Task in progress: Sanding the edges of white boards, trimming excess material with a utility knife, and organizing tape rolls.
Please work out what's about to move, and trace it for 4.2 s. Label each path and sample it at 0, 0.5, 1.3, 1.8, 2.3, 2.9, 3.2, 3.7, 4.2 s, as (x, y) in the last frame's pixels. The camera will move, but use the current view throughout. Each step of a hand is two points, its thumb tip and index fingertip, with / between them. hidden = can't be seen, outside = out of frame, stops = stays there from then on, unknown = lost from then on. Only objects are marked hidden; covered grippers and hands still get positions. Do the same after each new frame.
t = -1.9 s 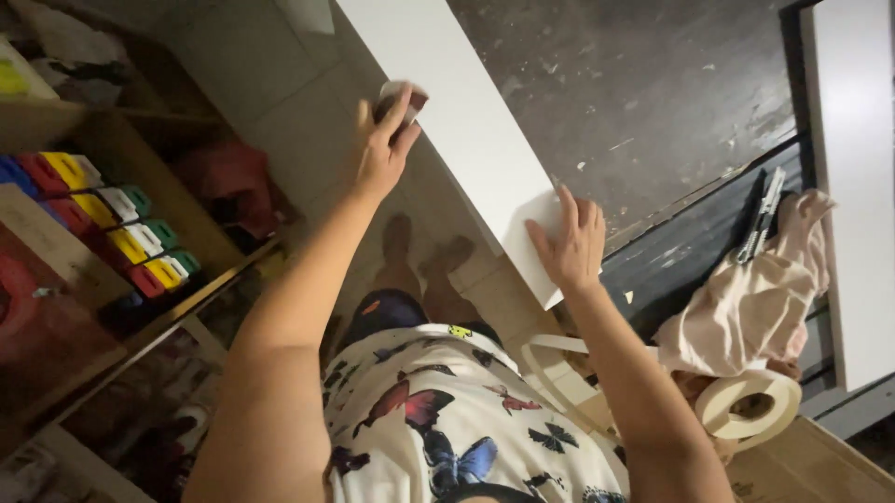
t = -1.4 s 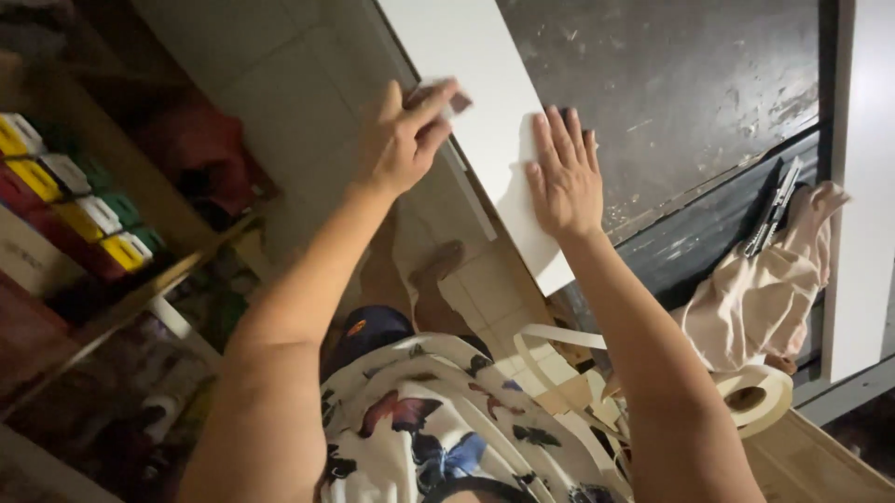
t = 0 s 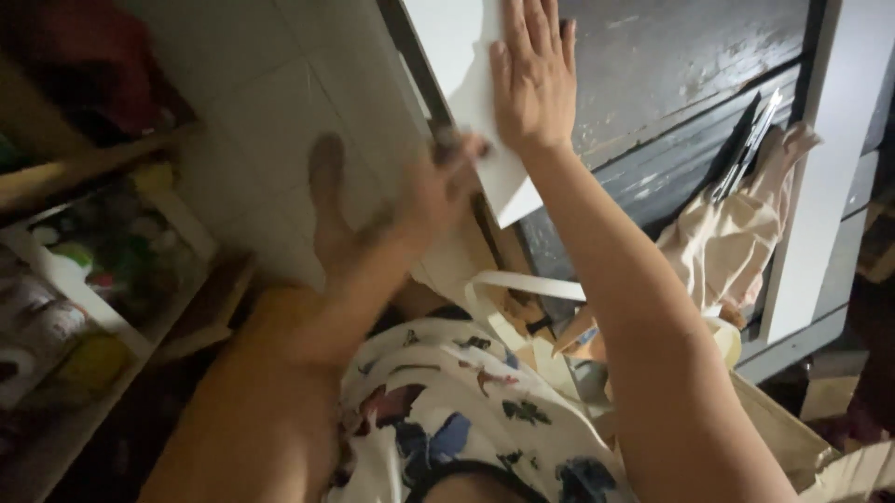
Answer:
long white board: (464, 70) (463, 64) (460, 58) (464, 77) (462, 64) (462, 32) outside outside outside
folded maroon sandpaper disc: (459, 145) (484, 209) (488, 209) (478, 171) (485, 194) (424, 74) (467, 141) (449, 103) outside
left hand: (472, 170)/(481, 139) (501, 223)/(472, 193) (513, 213)/(510, 202) (510, 172)/(487, 180) (515, 198)/(500, 205) (456, 80)/(435, 67) (503, 147)/(459, 155) (483, 112)/(452, 125) outside

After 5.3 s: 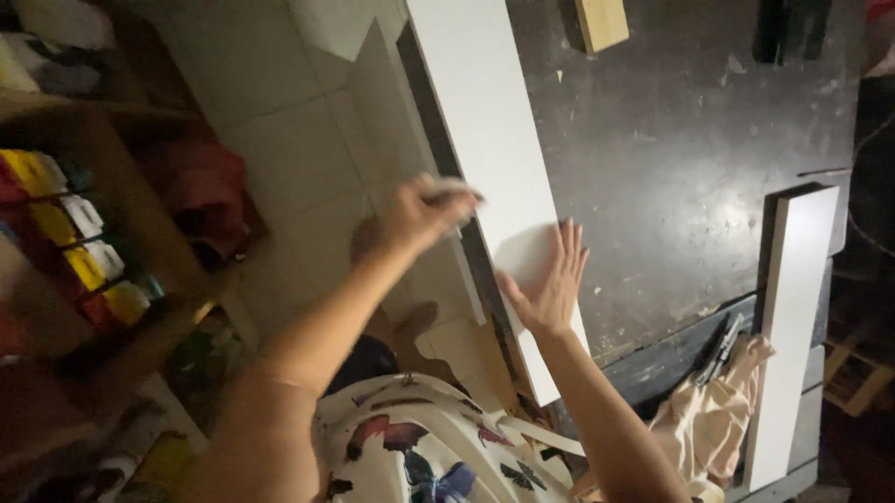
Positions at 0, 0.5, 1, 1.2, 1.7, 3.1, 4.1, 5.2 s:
long white board: (494, 161) (483, 108) (493, 115) (493, 111) (495, 112) (524, 241) (744, 264) (509, 199)
folded maroon sandpaper disc: (452, 196) (448, 146) (426, 58) outside outside (445, 351) (832, 201) (468, 220)
left hand: (484, 202)/(471, 197) (479, 147)/(466, 157) (444, 54)/(451, 56) outside outside (465, 328)/(462, 291) (791, 260)/(789, 253) (480, 184)/(472, 196)
right hand: (496, 275)/(556, 224) (481, 261)/(550, 204) (486, 255)/(544, 201) (487, 256)/(545, 201) (488, 253)/(547, 199) (532, 376)/(545, 354) (793, 473)/(830, 445) (579, 313)/(581, 321)

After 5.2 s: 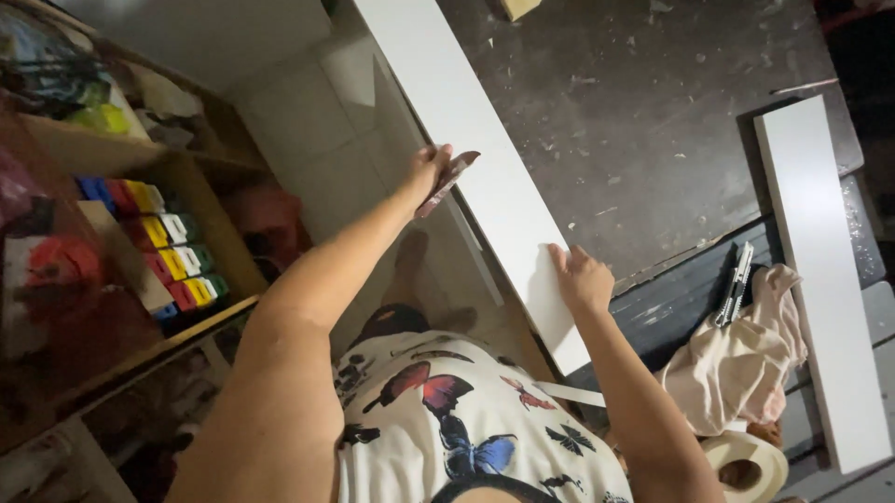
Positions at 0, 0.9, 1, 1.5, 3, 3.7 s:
long white board: (475, 154) (469, 153) (465, 143) (456, 112) stops
folded maroon sandpaper disc: (447, 182) (426, 198) (429, 182) (395, 80) (369, 18) (450, 177)
left hand: (451, 147)/(448, 161) (421, 194)/(414, 192) (429, 176)/(427, 178) (401, 75)/(399, 72) (378, 4)/(384, 30) (465, 167)/(458, 183)
right hand: (554, 246)/(567, 261) (494, 167)/(510, 134) (483, 152)/(500, 119) (478, 146)/(498, 116) (480, 158)/(498, 121) (484, 162)/(505, 127)

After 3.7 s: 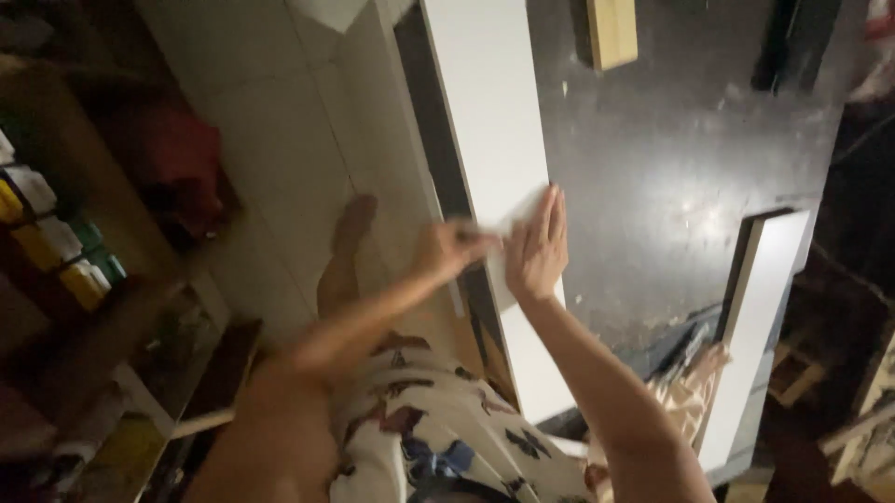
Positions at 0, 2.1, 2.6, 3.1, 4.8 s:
long white board: (501, 161) hidden (540, 362) (543, 376) (575, 304)
folded maroon sandpaper disc: (475, 235) (513, 391) (458, 388) (512, 392) (606, 299)
left hand: (500, 233)/(481, 240) (524, 397)/(510, 389) (464, 394)/(447, 380) (524, 399)/(501, 395) (553, 368)/(553, 369)

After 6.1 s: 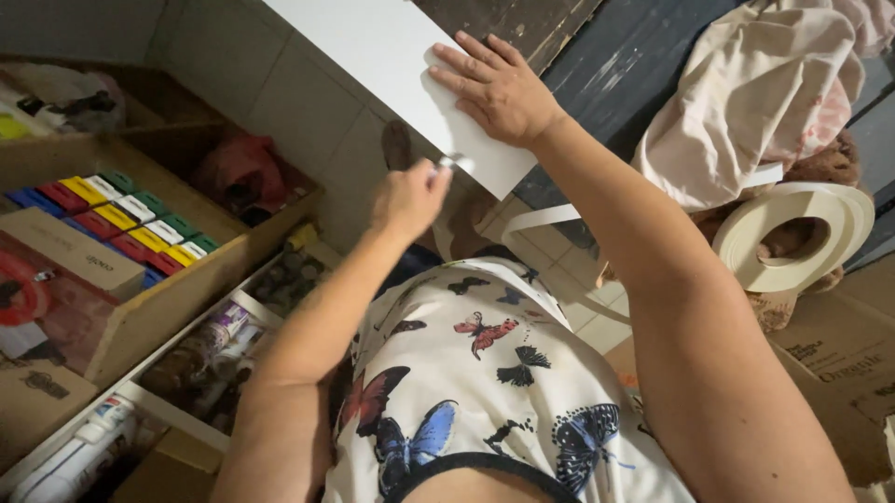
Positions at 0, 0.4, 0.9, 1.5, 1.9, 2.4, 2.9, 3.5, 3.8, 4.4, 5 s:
long white board: (385, 56) (388, 61) (390, 63) (386, 54) (340, 21) outside outside outside outside outside outside
utility knife: (449, 163) (457, 177) (482, 196) (479, 230) (356, 173) outside (272, 11) (319, 56) (370, 94) (322, 144) outside
left hand: (446, 172)/(434, 191) (456, 181)/(445, 199) (475, 200)/(465, 219) (478, 233)/(456, 245) (361, 171)/(348, 198) outside/(250, 21) (273, 18)/(265, 47) (337, 70)/(328, 97) (383, 105)/(374, 129) (323, 144)/(312, 171) outside
right hand: (457, 99)/(430, 70) (458, 98)/(431, 69) (458, 97)/(430, 69) (451, 139)/(421, 91) (438, 167)/(408, 121) (421, 87)/(393, 43) (418, 80)/(388, 39) (421, 77)/(390, 39) (412, 70)/(388, 31) (342, 90)/(305, 25) outside

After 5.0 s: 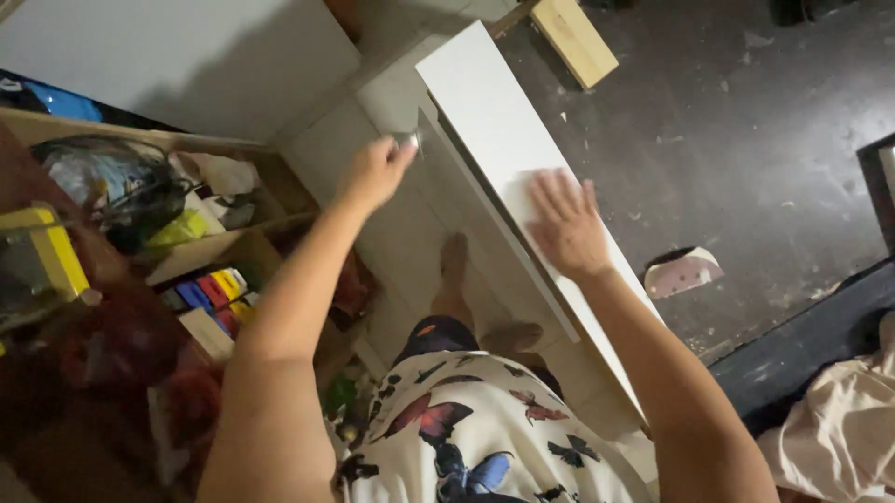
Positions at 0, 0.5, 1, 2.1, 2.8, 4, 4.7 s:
long white board: (538, 196) (532, 185) (530, 185) (524, 175) (550, 212) (576, 246) (591, 276)
utility knife: (404, 142) (408, 67) (416, 77) (481, 184) (503, 215) (536, 264) (594, 370)
left hand: (412, 145)/(400, 163) (410, 68)/(383, 89) (418, 89)/(401, 110) (482, 192)/(462, 203) (503, 210)/(479, 226) (548, 277)/(523, 287) (599, 375)/(573, 375)
right hand: (524, 228)/(524, 185) (539, 217)/(542, 176) (541, 225)/(539, 182) (543, 225)/(540, 182) (605, 309)/(607, 282) (617, 327)/(622, 300) (628, 324)/(628, 304)

